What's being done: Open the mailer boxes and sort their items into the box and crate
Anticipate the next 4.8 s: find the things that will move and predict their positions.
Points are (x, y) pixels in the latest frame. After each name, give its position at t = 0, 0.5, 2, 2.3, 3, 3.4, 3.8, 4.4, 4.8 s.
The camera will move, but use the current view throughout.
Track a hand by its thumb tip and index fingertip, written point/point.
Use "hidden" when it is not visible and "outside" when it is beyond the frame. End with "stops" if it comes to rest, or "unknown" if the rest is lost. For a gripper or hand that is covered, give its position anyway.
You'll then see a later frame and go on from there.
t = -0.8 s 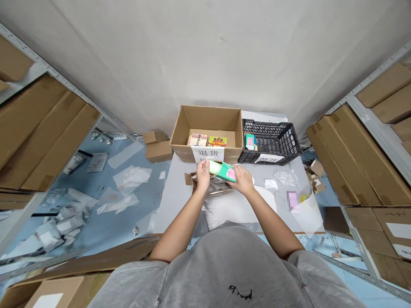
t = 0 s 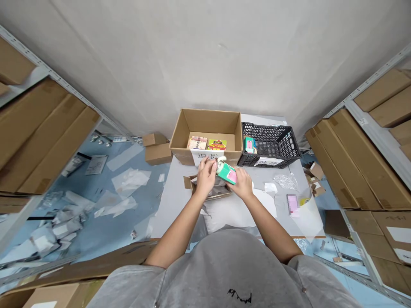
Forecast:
green and pink product box: (226, 172) (231, 168) (223, 164) (226, 164) (235, 168) stops
left hand: (217, 165)/(218, 164) (222, 171)/(219, 162) (219, 156)/(196, 142) (220, 154)/(215, 145) (219, 154)/(220, 157) (217, 156)/(218, 159) (218, 160)/(215, 160) (214, 161)/(187, 152) (201, 158)/(201, 145)
right hand: (227, 180)/(231, 167) (228, 173)/(237, 163) (240, 170)/(238, 169) unknown

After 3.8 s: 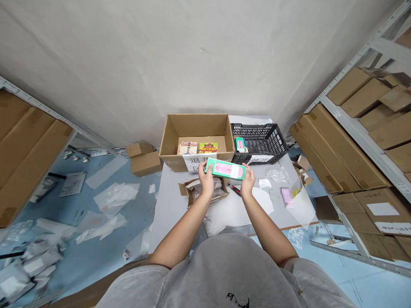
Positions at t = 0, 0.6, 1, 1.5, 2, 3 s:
left hand: (212, 163)/(209, 163) (208, 164)/(180, 158) (196, 162)/(193, 150) (206, 160)/(209, 152) (212, 162)/(209, 152) (207, 168)/(203, 160)

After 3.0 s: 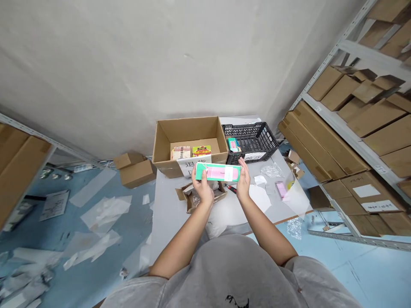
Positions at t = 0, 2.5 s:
green and pink product box: (218, 173) (249, 138)
left hand: (204, 169)/(199, 162) (247, 141)/(245, 138)
right hand: (244, 168)/(238, 159) (248, 145)/(245, 143)

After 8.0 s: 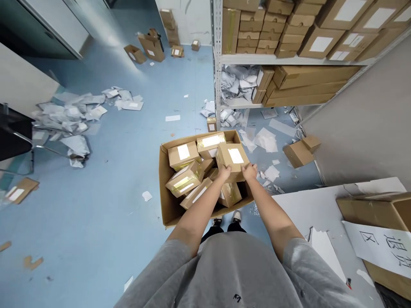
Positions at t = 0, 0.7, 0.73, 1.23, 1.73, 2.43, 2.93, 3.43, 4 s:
taped cardboard mailer box with white label: (232, 161) (238, 163) (244, 164) (340, 235) (340, 260) (337, 257) stops
taped cardboard mailer box with white label: (196, 195) (196, 195) (196, 195) (196, 195) (196, 195) (196, 195) (205, 195) (213, 177) (311, 204)
left hand: (230, 163)/(227, 162) (227, 170)/(225, 165) (231, 171)/(229, 165) (315, 223)/(317, 214) (308, 244)/(314, 236) (207, 193)/(201, 187) (192, 195)/(187, 199) (197, 171)/(193, 170) (294, 188)/(301, 181)
right hand: (241, 164)/(246, 163) (243, 176)/(253, 169) (247, 178)/(257, 170) (322, 243)/(336, 244) (318, 266)/(336, 268) (241, 199)/(237, 193) (207, 182)/(213, 178) (228, 171)/(233, 168) (306, 219)/(313, 218)

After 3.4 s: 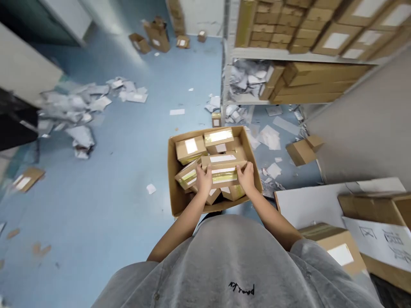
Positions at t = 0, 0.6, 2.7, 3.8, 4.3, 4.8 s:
taped cardboard mailer box with white label: (223, 171) (314, 199) (304, 214) stops
taped cardboard mailer box with white label: (188, 177) (188, 177) (210, 163) (326, 209) (334, 203) (334, 203)
left hand: (208, 165)/(204, 164) (300, 185)/(307, 178) (198, 171)/(196, 173) (312, 192)/(302, 186) (305, 183)/(298, 185) (319, 249)/(315, 231)
right hand: (238, 165)/(242, 163) (311, 214)/(317, 213) (225, 165)/(228, 161) (318, 224)/(323, 220) (333, 245)/(341, 243) (335, 241)/(345, 242)

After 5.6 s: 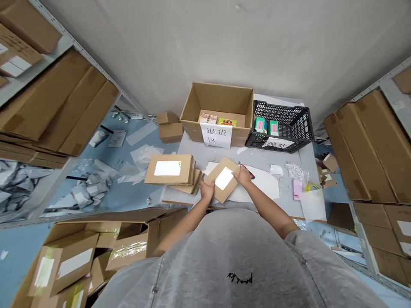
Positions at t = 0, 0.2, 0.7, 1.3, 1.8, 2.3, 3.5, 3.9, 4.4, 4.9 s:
taped cardboard mailer box with white label: (223, 179) (226, 174) (227, 178) (227, 178) (231, 171) (230, 165) (230, 161) (229, 164) (228, 165) (228, 174)
left hand: (214, 181)/(203, 178) (218, 171)/(204, 164) (214, 170)/(208, 165) (213, 171)/(210, 170) (220, 174)/(210, 169) (215, 155)/(213, 157) (220, 166)/(212, 160) (218, 162)/(211, 168) (211, 162)/(209, 162) (212, 159)/(210, 165)
right hand: (233, 173)/(239, 167) (238, 173)/(244, 169) (243, 173)/(246, 169) (242, 174)/(246, 170) (242, 180)/(249, 171) (245, 155)/(248, 159) (238, 168)/(247, 160) (238, 170)/(246, 162) (240, 166)/(244, 162) unknown

